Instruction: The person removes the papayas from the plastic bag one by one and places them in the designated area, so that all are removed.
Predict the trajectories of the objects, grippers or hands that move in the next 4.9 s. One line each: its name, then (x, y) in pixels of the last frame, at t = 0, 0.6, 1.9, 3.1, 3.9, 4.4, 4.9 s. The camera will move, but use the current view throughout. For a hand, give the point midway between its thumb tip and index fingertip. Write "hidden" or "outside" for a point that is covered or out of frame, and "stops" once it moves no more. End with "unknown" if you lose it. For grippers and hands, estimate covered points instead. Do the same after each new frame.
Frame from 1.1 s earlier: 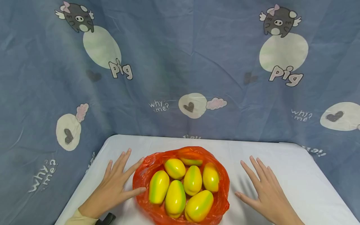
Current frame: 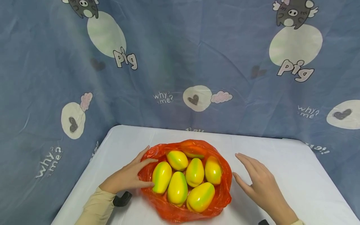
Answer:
yellow-green papaya: (195, 173) (195, 173) (195, 171) (195, 170) (201, 165) (215, 164) (226, 166)
right hand: (229, 165) (206, 163) (185, 169) (186, 168) (195, 163) (209, 162) (222, 164)

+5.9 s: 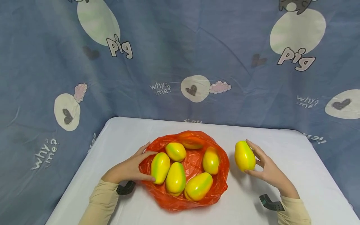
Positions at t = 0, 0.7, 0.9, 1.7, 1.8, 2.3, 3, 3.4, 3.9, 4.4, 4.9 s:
yellow-green papaya: (245, 157) (244, 162) (243, 162) (242, 162) (243, 162) (242, 162) (240, 162) stops
right hand: (238, 155) (237, 159) (235, 158) (233, 157) (233, 157) (232, 158) (231, 158) (231, 158) (235, 157) (242, 150) (238, 149)

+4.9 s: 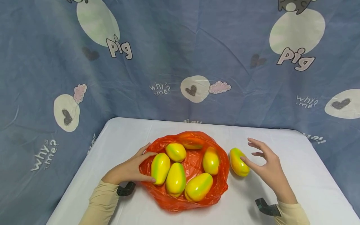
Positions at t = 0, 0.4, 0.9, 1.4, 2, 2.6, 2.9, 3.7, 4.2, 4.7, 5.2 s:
yellow-green papaya: (175, 179) (175, 179) (175, 179) (175, 179) (175, 179) (175, 179) (176, 179) (177, 180) (179, 179) (180, 176) (181, 169)
right hand: (238, 149) (226, 150) (211, 152) (192, 157) (176, 163) (164, 171) (164, 175) (165, 178) (167, 176) (168, 172) (172, 166)

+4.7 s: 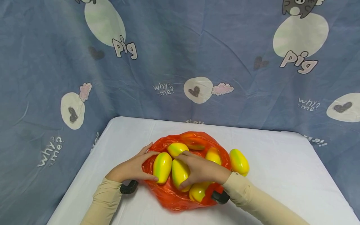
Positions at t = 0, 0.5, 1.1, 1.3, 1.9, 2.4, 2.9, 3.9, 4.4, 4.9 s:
yellow-green papaya: (182, 175) (184, 169) (193, 161) (198, 159) (217, 155) (232, 151) (246, 148) (257, 156) (258, 162) (255, 162)
right hand: (171, 171) (174, 165) (189, 156) (194, 154) (215, 150) (229, 148) (243, 145) (253, 152) (253, 157) (250, 158)

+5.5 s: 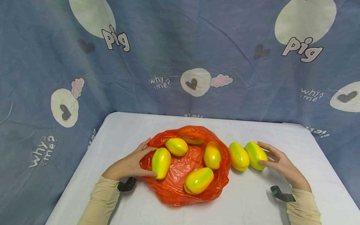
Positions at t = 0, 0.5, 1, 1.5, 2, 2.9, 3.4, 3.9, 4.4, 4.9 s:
right hand: (251, 150) (254, 149) (265, 139) (250, 138) (226, 137) (185, 142) (174, 147) (169, 146) (167, 147) (167, 149)

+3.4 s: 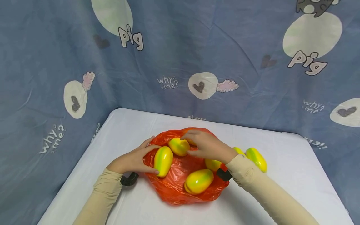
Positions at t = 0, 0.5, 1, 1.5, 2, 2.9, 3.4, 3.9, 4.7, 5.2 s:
yellow-green papaya: (179, 147) (179, 147) (178, 146) (178, 149) (179, 149) (181, 151) (184, 151) (187, 150) (203, 145) (220, 142)
right hand: (179, 146) (173, 146) (171, 146) (170, 148) (171, 150) (172, 152) (175, 152) (179, 149) (196, 143) (215, 140)

